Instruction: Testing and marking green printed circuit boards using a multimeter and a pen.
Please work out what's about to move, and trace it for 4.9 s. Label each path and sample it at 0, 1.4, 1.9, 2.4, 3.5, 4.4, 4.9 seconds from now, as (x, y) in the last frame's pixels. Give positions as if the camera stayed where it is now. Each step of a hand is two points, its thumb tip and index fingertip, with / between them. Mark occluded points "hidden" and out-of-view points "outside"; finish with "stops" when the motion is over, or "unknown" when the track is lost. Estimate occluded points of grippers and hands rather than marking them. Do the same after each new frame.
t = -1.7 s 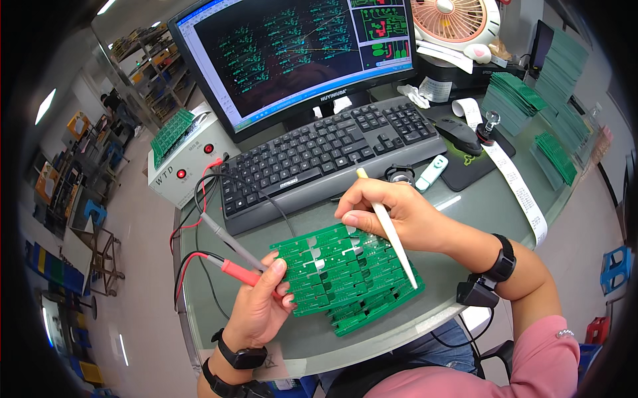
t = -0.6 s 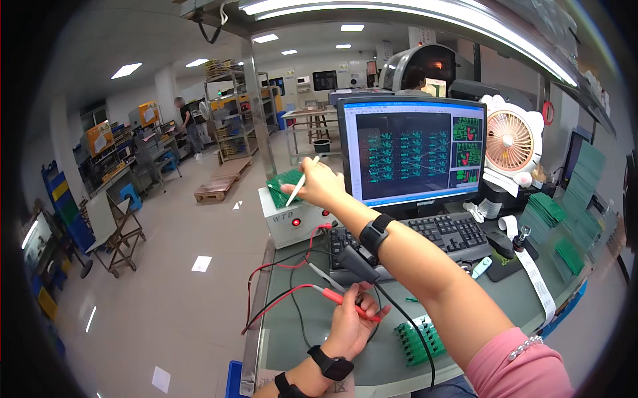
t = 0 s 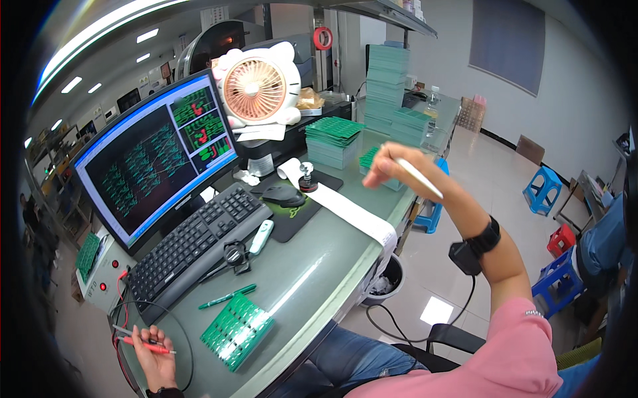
white pen-shaped craft knife: (417, 175) (385, 207) (386, 204) (403, 204) (257, 252) stops
red test probe: (148, 346) (173, 358) stops
gray test probe: (138, 335) (160, 347) stops
left hand: (131, 325)/(143, 337) (369, 256)/(357, 230) (372, 261)/(360, 231) unknown
right hand: (376, 163)/(373, 172) (366, 218)/(361, 214) (365, 213)/(367, 211) (374, 210)/(375, 207) (223, 269)/(228, 263) stops

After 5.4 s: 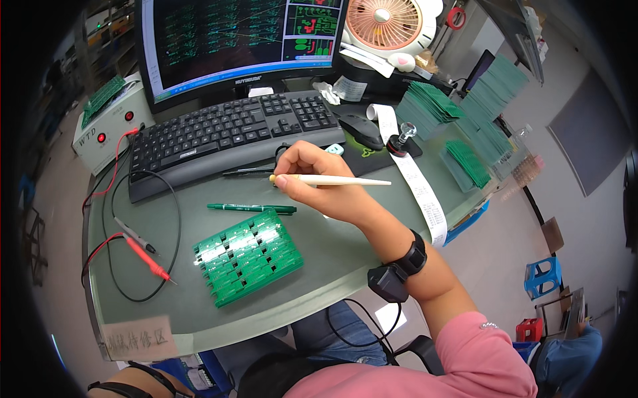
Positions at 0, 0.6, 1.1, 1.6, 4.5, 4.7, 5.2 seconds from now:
white pen-shaped craft knife: (329, 180) (332, 184) (322, 185) (328, 182) (285, 181) (309, 178) (309, 184)
right hand: (278, 182)/(284, 177) (283, 184)/(288, 180) (277, 187)/(283, 180) (280, 182)/(287, 177) (266, 184)/(271, 176) (278, 181)/(283, 173) (280, 188)/(285, 178)

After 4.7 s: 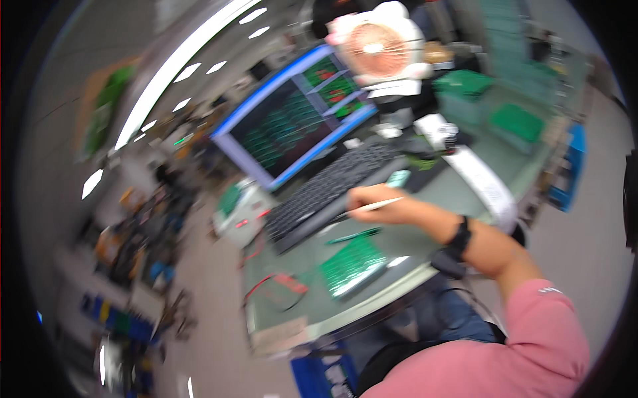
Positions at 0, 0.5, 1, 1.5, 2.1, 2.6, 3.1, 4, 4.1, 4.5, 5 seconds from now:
white pen-shaped craft knife: (375, 206) (374, 211) (363, 213) (372, 215) (386, 184) (388, 151) (378, 155) (394, 154) (400, 149) (399, 154) (370, 225)
red test probe: (290, 284) (286, 287) (262, 293) (234, 280) (321, 252) (347, 257) (351, 257) (357, 255) (353, 252) (311, 233) (314, 231)
gray test probe: (278, 273) (277, 278) (261, 270) (273, 257) (295, 234) (321, 240) (324, 240) (333, 240) (325, 236) (288, 224) (293, 224)
left hand: outside (270, 277)/(265, 284) (265, 288)/(254, 277) (215, 267)/(218, 273) (320, 233)/(334, 239) (350, 243)/(360, 250) (352, 241)/(363, 248) (356, 240)/(367, 249) (351, 238)/(362, 245) (304, 218)/(316, 224) (306, 219)/(317, 224)
right hand: (354, 216)/(358, 209) (355, 219)/(358, 212) (351, 219)/(353, 213) (352, 219)/(355, 212) (352, 179)/(351, 181) (372, 148)/(374, 149) (364, 149)/(369, 148) (378, 149)/(384, 149) (387, 145)/(393, 146) (377, 149)/(380, 149) (356, 242)/(349, 230)

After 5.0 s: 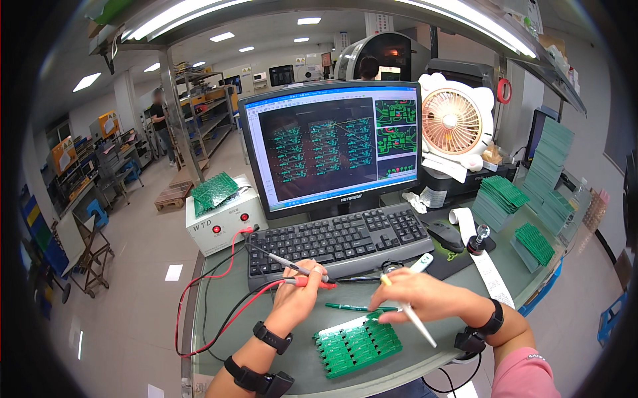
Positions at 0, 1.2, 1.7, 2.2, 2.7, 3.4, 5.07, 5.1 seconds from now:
white pen-shaped craft knife: (408, 309) (341, 360) (385, 324) (315, 330) (371, 294) (366, 336) stops
red test probe: (311, 283) (258, 285) (248, 333) (271, 353) (274, 360) (253, 330) (263, 345) (263, 345)
gray test probe: (296, 268) (246, 272) (250, 317) (278, 341) (344, 314) (357, 328) stops
green circuit board: (357, 343) (353, 349) (333, 354) (320, 374) stops
left hand: (316, 269)/(322, 277) (261, 267)/(276, 282) (249, 314)/(276, 350) (290, 348)/(300, 370) (297, 357)/(301, 381) (274, 322)/(277, 341) (288, 352)/(279, 346) (288, 352)/(279, 347)
right hand: (384, 324)/(378, 307) (343, 376)/(320, 351) (367, 364)/(355, 331) (276, 331)/(282, 316) (339, 296)/(342, 308) (334, 338)/(346, 333) stops

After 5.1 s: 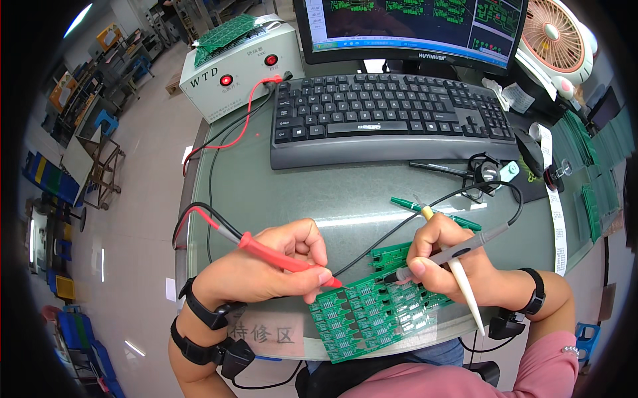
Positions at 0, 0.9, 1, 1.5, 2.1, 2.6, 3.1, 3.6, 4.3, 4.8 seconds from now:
white pen-shaped craft knife: (455, 267) (451, 274) (445, 276) (410, 325) (526, 251) (480, 247) (484, 247) (503, 265) (492, 283) (486, 297)
red test probe: (289, 263) (354, 270) (335, 255) (353, 160) (360, 262) (395, 258) (376, 339) (359, 342) (359, 341) (362, 347)
gray test probe: (446, 255) (453, 275) (382, 226) (359, 123) (424, 306) (531, 215) (414, 317) (408, 322) (402, 327) (400, 332)
green circuit board: (369, 315) (369, 315) (369, 315) (376, 308) (457, 188) (435, 279) (435, 276) (420, 277) (421, 275) (416, 277)
left hand: (330, 278)/(315, 265) (383, 294)/(382, 283) (370, 271)/(368, 275) (365, 143)/(381, 159) (351, 208)/(416, 195) (407, 244)/(415, 262) (398, 339)/(414, 337) (406, 347)/(417, 339) stops
right hand: (411, 270)/(424, 259) (400, 268)/(398, 256) (400, 288)/(394, 261) (390, 329)/(376, 310) (508, 214)/(469, 184) (449, 253)/(446, 225) (453, 256)/(458, 230) (466, 272)/(456, 260) (449, 283)/(455, 271) (442, 290)/(456, 279)

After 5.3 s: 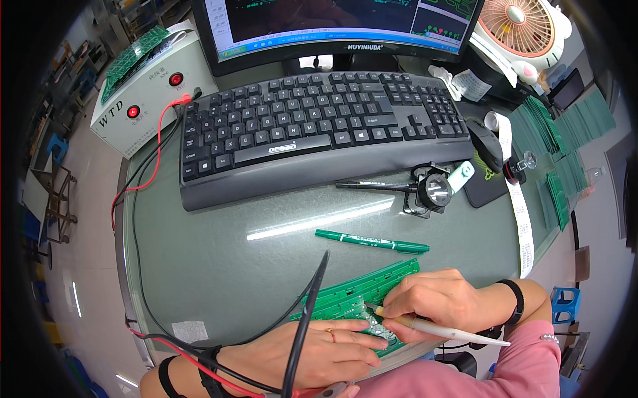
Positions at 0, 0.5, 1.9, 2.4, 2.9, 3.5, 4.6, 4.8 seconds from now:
white pen-shaped craft knife: (437, 329) (433, 334) (557, 219) (524, 283) (547, 266) (540, 251) (502, 118) (515, 123)
red test probe: (306, 392) (305, 393) (235, 281) (273, 297) (322, 313) stops
gray test probe: (333, 390) (331, 392) (275, 240) (481, 302) stops
green circuit board: (354, 316) (352, 318) (561, 196) (576, 210) stops
long white printed paper strip: (521, 211) (521, 211) (521, 211) (514, 217) (518, 224) (514, 221) (516, 202) (516, 206)
black stamp with clear knob: (516, 166) (516, 166) (516, 166) (516, 166) (516, 166) (516, 166) (496, 123) (504, 126)
left hand: (353, 382)/(369, 371) (352, 383)/(369, 371) (241, 255)/(226, 271) (427, 309)/(414, 295) (510, 292)/(518, 256) stops
right hand: (385, 323)/(399, 313) (385, 323)/(395, 314) (555, 207)/(563, 203) (513, 274)/(518, 258) (537, 256)/(529, 248) (524, 247)/(525, 244) (497, 116)/(497, 103) (508, 122)/(511, 105)

